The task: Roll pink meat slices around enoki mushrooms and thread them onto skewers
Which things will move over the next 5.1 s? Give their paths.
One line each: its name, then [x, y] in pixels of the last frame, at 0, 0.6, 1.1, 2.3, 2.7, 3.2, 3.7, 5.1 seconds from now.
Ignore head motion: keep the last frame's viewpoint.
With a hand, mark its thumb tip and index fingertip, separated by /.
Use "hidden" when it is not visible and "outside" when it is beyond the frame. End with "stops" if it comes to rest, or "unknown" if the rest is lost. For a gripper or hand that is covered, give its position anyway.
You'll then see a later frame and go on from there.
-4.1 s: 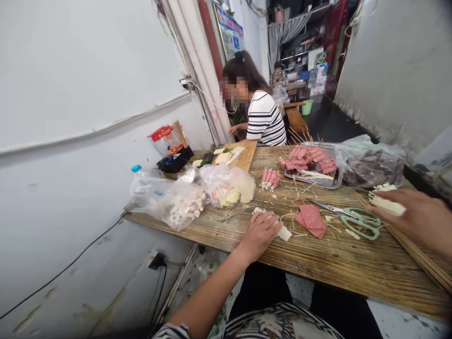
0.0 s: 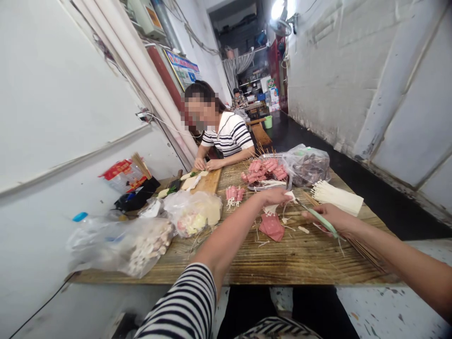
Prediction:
small enoki mushroom bunch: [278, 203] [260, 204] [248, 204] [244, 203] [259, 203] [263, 202] [261, 204] [256, 204]
green-handled scissors: [315, 215] [295, 205] [305, 211] stops
pink meat slice: [272, 227] [272, 227] [268, 223] [243, 247] stops
left hand: [293, 199]/[286, 205] [262, 208]/[265, 200] [237, 230]/[241, 222] [236, 214]/[239, 208] [258, 204]/[260, 202] [263, 205]/[262, 206] [261, 200]/[263, 199] [256, 196]/[254, 204]
right hand: [299, 217]/[310, 224] [288, 217]/[291, 219] [271, 229]/[274, 235] [261, 204]/[264, 205] [264, 204]/[263, 202] [266, 206]/[266, 204] [266, 206]/[267, 207] [263, 200]/[260, 203]

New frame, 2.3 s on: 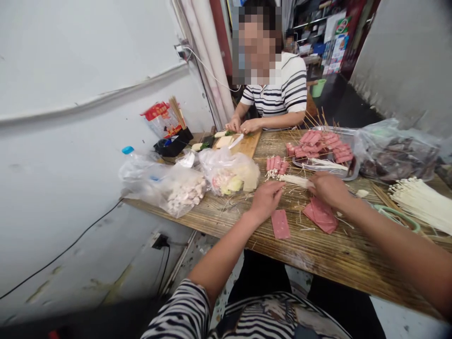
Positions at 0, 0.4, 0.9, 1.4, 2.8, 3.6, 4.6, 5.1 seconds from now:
small enoki mushroom bunch: [294, 180] [309, 185] [314, 185] [312, 186] [305, 185] hidden [300, 185] [300, 185]
thin tuft of enoki mushrooms: hidden hidden hidden hidden hidden [290, 179] [288, 201] [280, 205]
left hand: [282, 190]/[287, 184] [309, 185]/[310, 184] [312, 188]/[309, 188] [315, 182]/[317, 182] [311, 176]/[306, 185] [293, 178]/[292, 174] [283, 202]/[284, 204] [279, 203]/[282, 200]
right hand: [310, 186]/[312, 188] [312, 188]/[311, 185] [316, 190]/[313, 188] [315, 190]/[315, 191] [315, 182]/[310, 185] [290, 190]/[291, 194] [290, 205]/[298, 213] [281, 205]/[283, 210]

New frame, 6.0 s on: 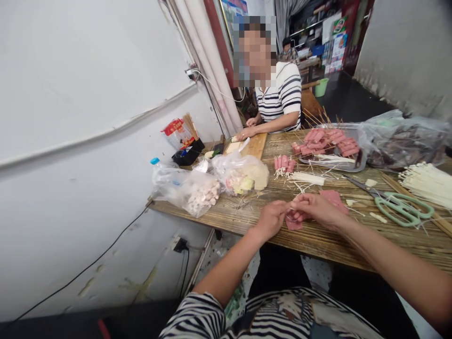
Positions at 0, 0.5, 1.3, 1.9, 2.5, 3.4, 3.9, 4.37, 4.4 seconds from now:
pink meat slice: [294, 220] [292, 214] [290, 215] [289, 211] [290, 211] [289, 210] stops
thin tuft of enoki mushrooms: [291, 205] [291, 209] [292, 214] [290, 215] hidden hidden hidden hidden hidden
left hand: [290, 207]/[297, 209] [294, 216]/[300, 217] [289, 219]/[294, 219] [289, 225]/[296, 223] [291, 218]/[297, 214] [295, 217]/[297, 217] [292, 216]/[293, 215] stops
right hand: [289, 205]/[292, 206] [296, 213]/[296, 218] [298, 225]/[296, 222] [295, 218]/[293, 222] [293, 212]/[293, 217] [293, 219]/[290, 216] [288, 213]/[293, 219] stops

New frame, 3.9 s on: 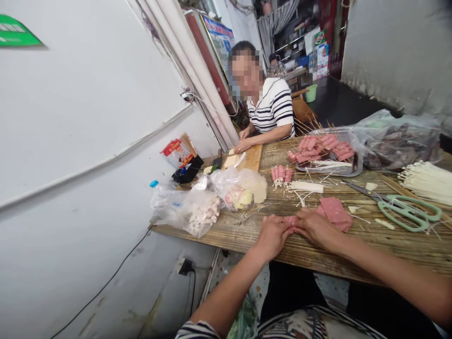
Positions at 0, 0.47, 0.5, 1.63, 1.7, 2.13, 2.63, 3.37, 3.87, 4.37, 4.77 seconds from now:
right hand: [290, 228]/[297, 233] [293, 228]/[296, 234] [293, 228]/[296, 234] [294, 230]/[293, 232] [292, 230]/[294, 234] [288, 226]/[295, 230] [289, 225]/[296, 230] [292, 224]/[296, 229] [291, 220]/[294, 224] [292, 218]/[295, 221] [289, 216]/[296, 222]

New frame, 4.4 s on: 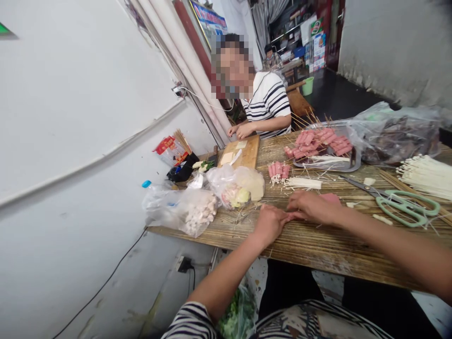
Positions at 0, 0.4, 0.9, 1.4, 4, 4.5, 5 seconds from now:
left hand: [293, 217]/[291, 222] [291, 217]/[289, 216] [292, 213]/[290, 219] [293, 213]/[295, 212] stops
right hand: [290, 215]/[292, 218] [286, 213]/[294, 218] [290, 211]/[293, 217] [345, 206]/[338, 202] unknown

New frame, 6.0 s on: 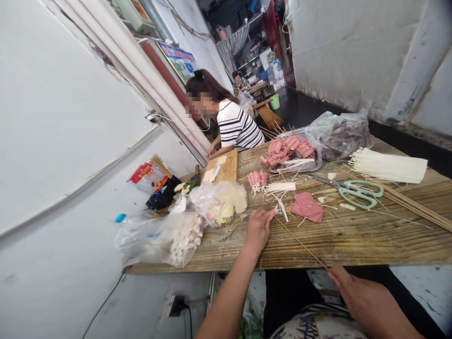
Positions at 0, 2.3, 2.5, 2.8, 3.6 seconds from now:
pink meat slice: [308, 206] hidden hidden [301, 198] [274, 235]
bamboo skewer: [302, 244] [301, 233] stops
left hand: [273, 216]/[277, 215] [252, 228]/[254, 220] stops

